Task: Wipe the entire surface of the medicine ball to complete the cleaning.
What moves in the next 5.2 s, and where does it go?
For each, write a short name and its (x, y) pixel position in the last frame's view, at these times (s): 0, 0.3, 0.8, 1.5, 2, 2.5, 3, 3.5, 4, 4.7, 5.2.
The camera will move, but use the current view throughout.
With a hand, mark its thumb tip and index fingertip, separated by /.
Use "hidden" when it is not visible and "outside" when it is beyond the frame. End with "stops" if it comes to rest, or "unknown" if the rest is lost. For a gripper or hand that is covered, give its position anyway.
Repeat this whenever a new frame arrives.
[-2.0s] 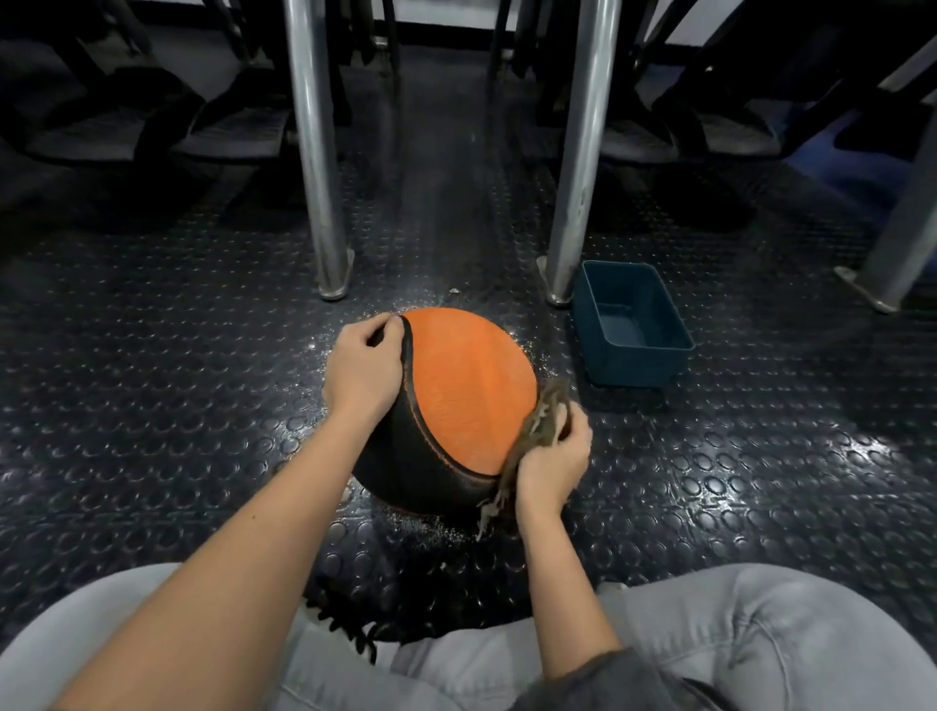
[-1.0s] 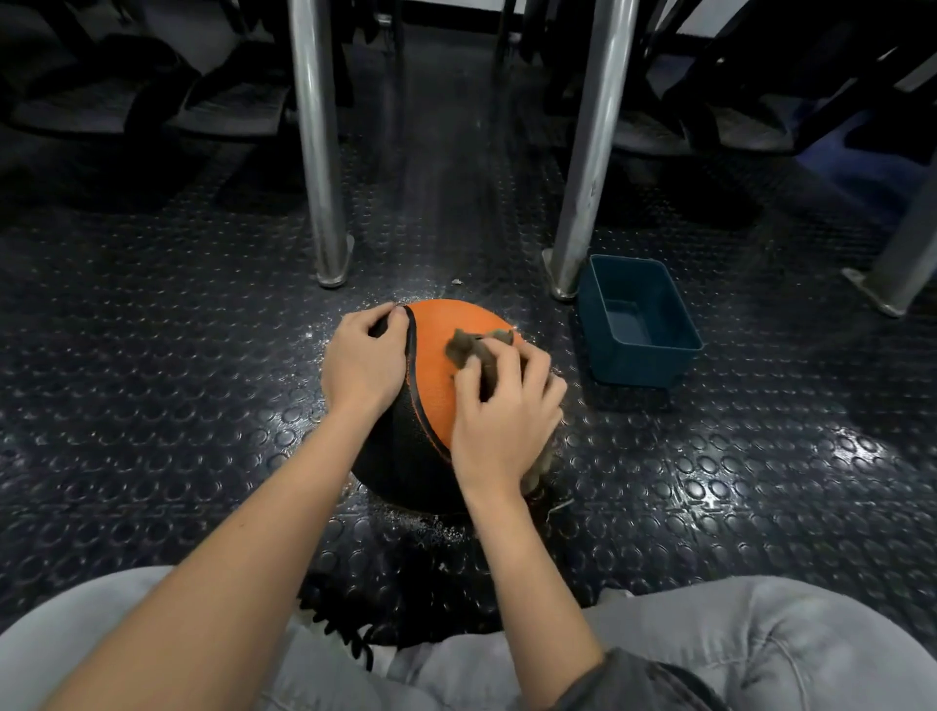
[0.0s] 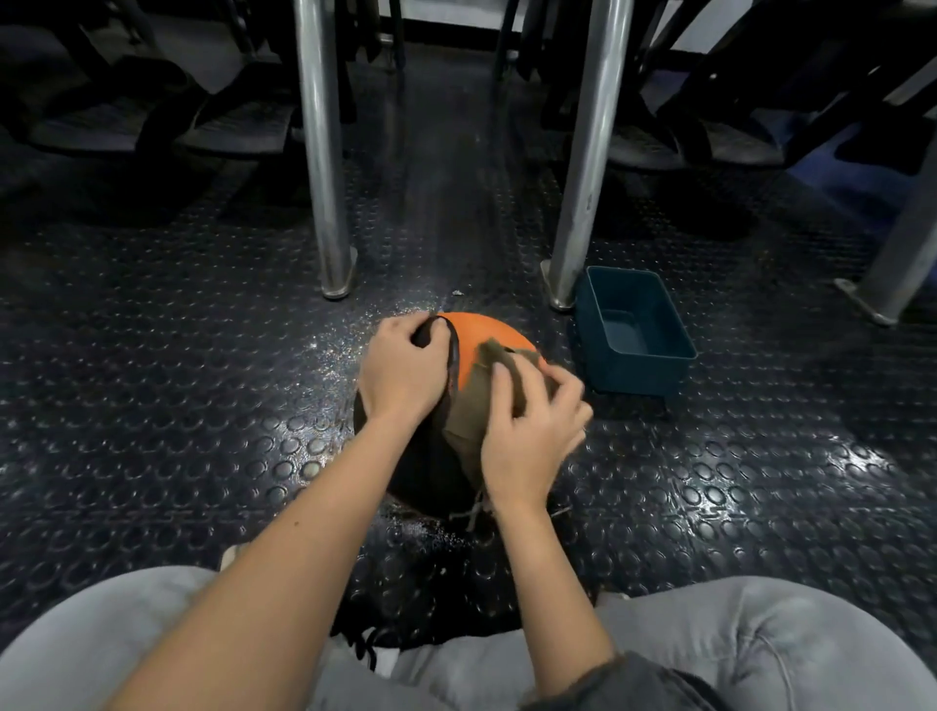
orange and black medicine ball: (454, 415) (473, 415) (445, 414) (453, 417) (448, 420) (446, 425) (437, 415) (426, 415) (448, 399) (460, 399) (458, 401)
olive green cleaning cloth: (483, 399) (551, 430) (450, 386) (468, 387) (456, 338) (465, 337) (479, 400) (530, 424) (545, 419) (509, 382) (496, 339)
left hand: (436, 314)/(428, 309) (475, 310)/(460, 301) (410, 319)/(404, 312) (418, 319)/(419, 311) (415, 318)/(416, 311) (414, 332)/(417, 318) (397, 321)/(400, 315) (351, 338)/(337, 351) (371, 335)/(362, 334) (487, 448)/(436, 310) (484, 461)/(442, 322)
right hand: (504, 367)/(507, 357) (586, 413)/(577, 404) (455, 358)/(460, 350) (457, 366)/(465, 361) (451, 320)/(462, 321) (445, 297)/(452, 299) (476, 364)/(480, 362) (528, 392)/(516, 386) (557, 369)/(544, 370) (520, 373)/(514, 359) (499, 296)/(491, 292)

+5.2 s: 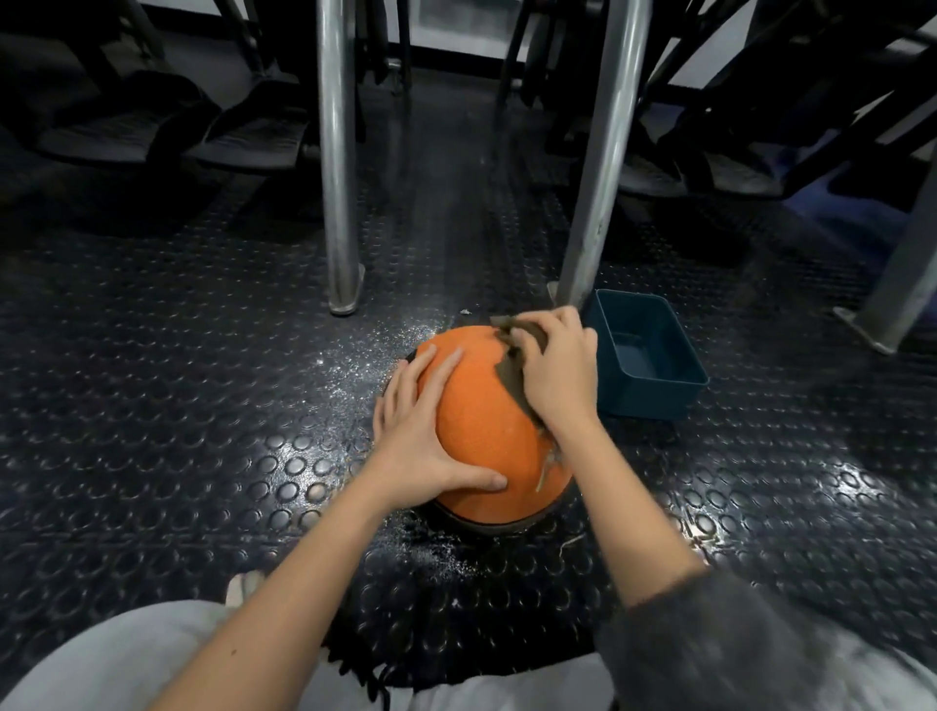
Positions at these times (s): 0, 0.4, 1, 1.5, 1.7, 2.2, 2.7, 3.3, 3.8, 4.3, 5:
orange and black medicine ball: (483, 428) (496, 437) (487, 426) (490, 423) (490, 426) (496, 425) (503, 444) (506, 437) (507, 438) (509, 439) (516, 439)
olive green cleaning cloth: (517, 364) (552, 409) (543, 387) (546, 367) (526, 385) (564, 369) (522, 395) (549, 382) (549, 401) (589, 395) (528, 424)
left hand: (511, 491)/(467, 346) (531, 511)/(505, 362) (524, 478)/(484, 342) (536, 474)/(486, 347) (534, 473)/(482, 342) (499, 406)/(492, 353) (456, 386)/(461, 357) (462, 375)/(464, 347) (469, 376)/(475, 346) (516, 482)/(483, 352) (540, 480)/(502, 355)
right hand: (522, 320)/(513, 315) (550, 367)/(543, 356) (543, 347)/(541, 340) (543, 319)/(541, 315) (535, 363)/(531, 354) (566, 326)/(554, 320) (515, 354)/(517, 346) (547, 330)/(543, 328) (542, 356)/(538, 350) (584, 343)/(577, 343) (518, 413)/(529, 408)

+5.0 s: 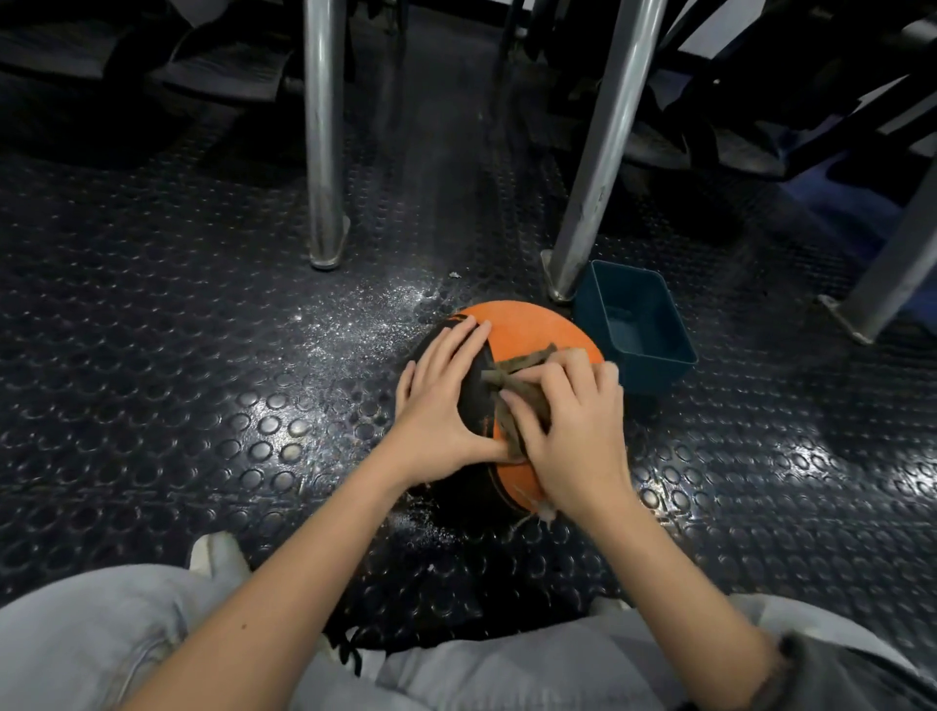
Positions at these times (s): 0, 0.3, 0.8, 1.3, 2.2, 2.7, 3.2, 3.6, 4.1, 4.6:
olive green cleaning cloth: (520, 396) (566, 365) (547, 374) (591, 350) (572, 361) (577, 342) (581, 348) (519, 367) (495, 389) (529, 373)
left hand: (530, 455)/(497, 321) (543, 444)/(500, 312) (522, 445)/(486, 309) (539, 428)/(496, 302) (540, 435)/(446, 316) (545, 443)/(455, 315) (551, 447)/(466, 317) (551, 450)/(467, 319) (540, 443)/(449, 319) (568, 370)/(539, 299)
right hand: (510, 384)/(521, 379) (563, 335)/(569, 338) (542, 355)/(547, 358) (584, 303)/(587, 306) (562, 318)/(568, 330) (564, 302)/(560, 299) (560, 293)/(560, 292) (494, 325)/(497, 315) (474, 304)/(478, 297) (550, 320)/(532, 300)

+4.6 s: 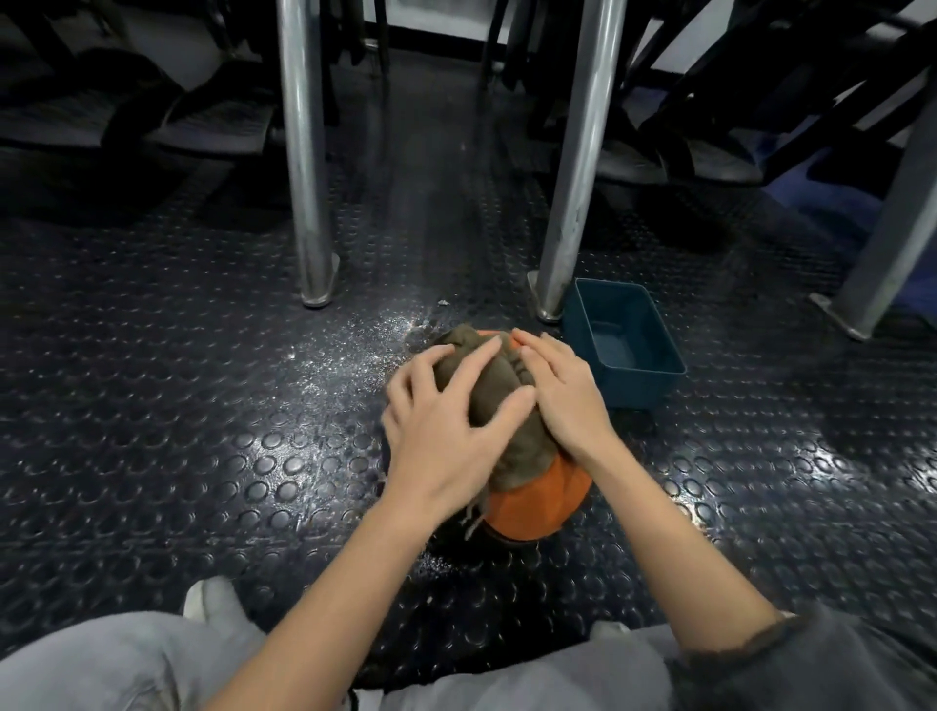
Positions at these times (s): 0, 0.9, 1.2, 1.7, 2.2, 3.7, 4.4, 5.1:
orange and black medicine ball: (495, 437) (493, 454) (475, 459) (477, 466) (475, 469) (472, 477) (478, 474) (465, 471)
olive green cleaning cloth: (501, 399) (437, 426) (411, 427) (425, 455) (452, 468) (426, 425) (434, 463) (387, 430)
left hand: (536, 393)/(506, 326) (453, 367)/(461, 357) (428, 369)/(436, 354) (448, 401)/(461, 388) (478, 430)/(489, 418) (437, 353)/(443, 349) (467, 389)/(470, 385) (408, 362)/(412, 354)
right hand: (524, 343)/(508, 325) (510, 350)/(501, 325) (484, 358)/(468, 337) (484, 366)/(465, 346) (488, 366)/(465, 349) (479, 381)/(458, 355) (496, 370)/(474, 350) (483, 367)/(465, 348)

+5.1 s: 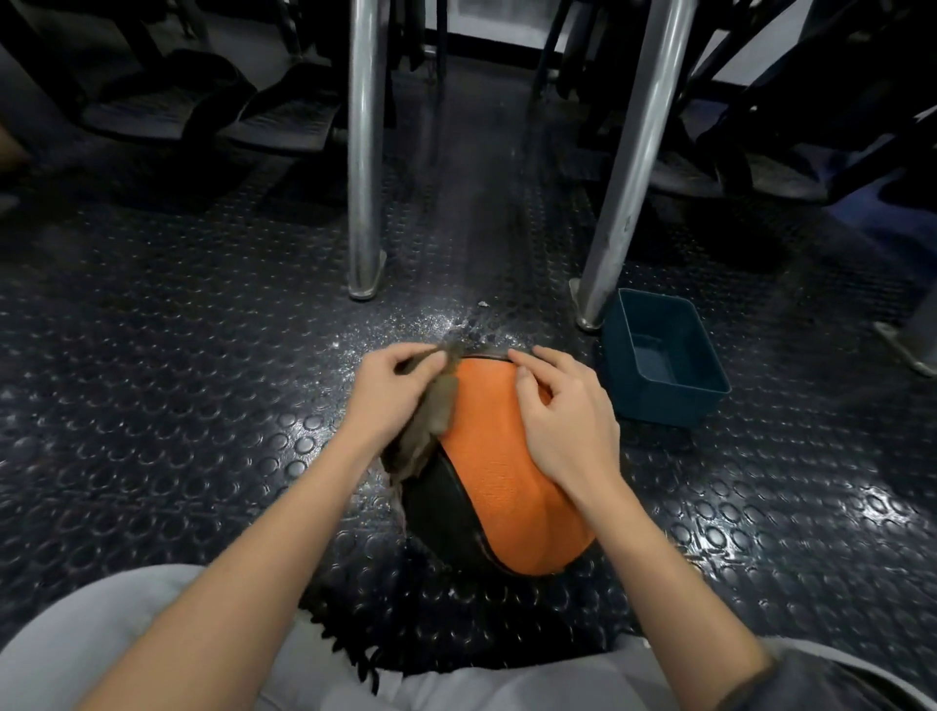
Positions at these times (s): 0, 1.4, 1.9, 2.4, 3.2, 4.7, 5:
orange and black medicine ball: (498, 465) (516, 461) (496, 446) (491, 449) (496, 452) (499, 432) (494, 414)
olive green cleaning cloth: (425, 418) (472, 426) (433, 387) (484, 438) (454, 383) (544, 373) (514, 416)
left hand: (450, 354)/(454, 347) (518, 361)/(527, 352) (461, 322)/(463, 316) (516, 396)/(516, 388) (467, 320)/(465, 315) (484, 336)/(491, 322) (472, 303)/(481, 301)
right hand: (524, 365)/(507, 345) (555, 370)/(542, 342) (528, 364)/(527, 342) (527, 361)/(516, 336) (534, 361)/(524, 339) (552, 311)/(546, 291) (504, 422)/(511, 388)

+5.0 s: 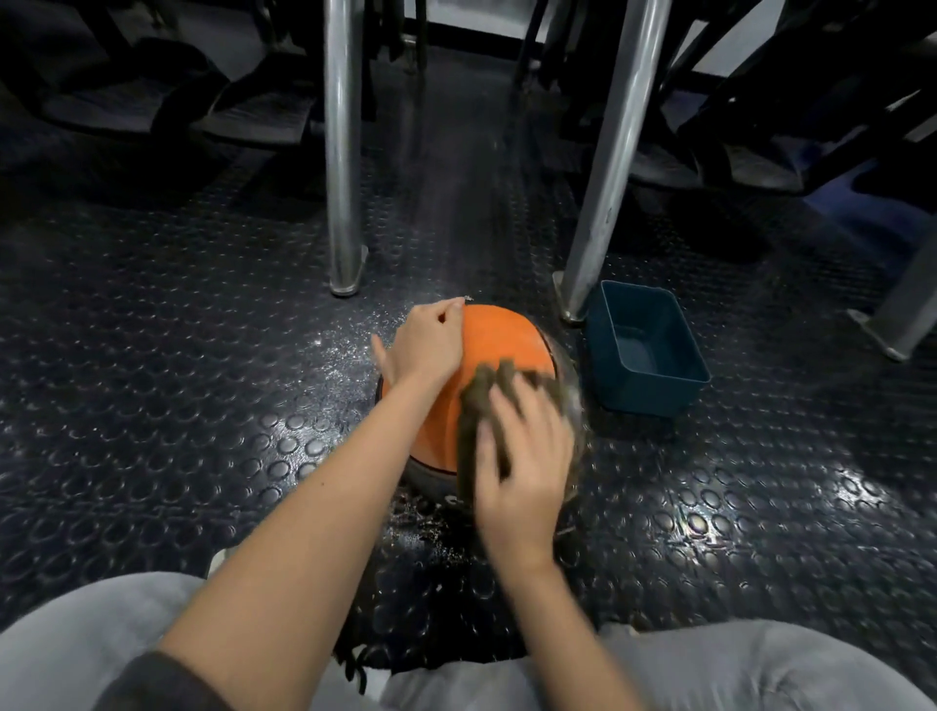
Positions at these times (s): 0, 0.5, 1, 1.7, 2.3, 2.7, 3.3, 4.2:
orange and black medicine ball: (479, 409) (475, 410) (482, 422) (487, 430) (484, 444) (483, 458) (483, 459) (489, 444)
olive green cleaning cloth: (498, 410) (521, 355) (547, 353) (570, 396) (581, 423) (578, 414) (568, 412) (562, 429)
left hand: (454, 298)/(464, 296) (458, 299)/(466, 297) (475, 321)/(482, 316) (480, 331)/(479, 324) (481, 351)/(474, 331) (489, 389)/(480, 362) (486, 387)/(474, 359) (492, 347)/(480, 326)
right hand: (488, 418)/(494, 383) (527, 323)/(524, 311) (548, 314)/(544, 311) (584, 358)/(578, 352) (576, 360)/(566, 367) (566, 356)/(560, 358) (557, 348)/(549, 357) (574, 407)/(570, 395)

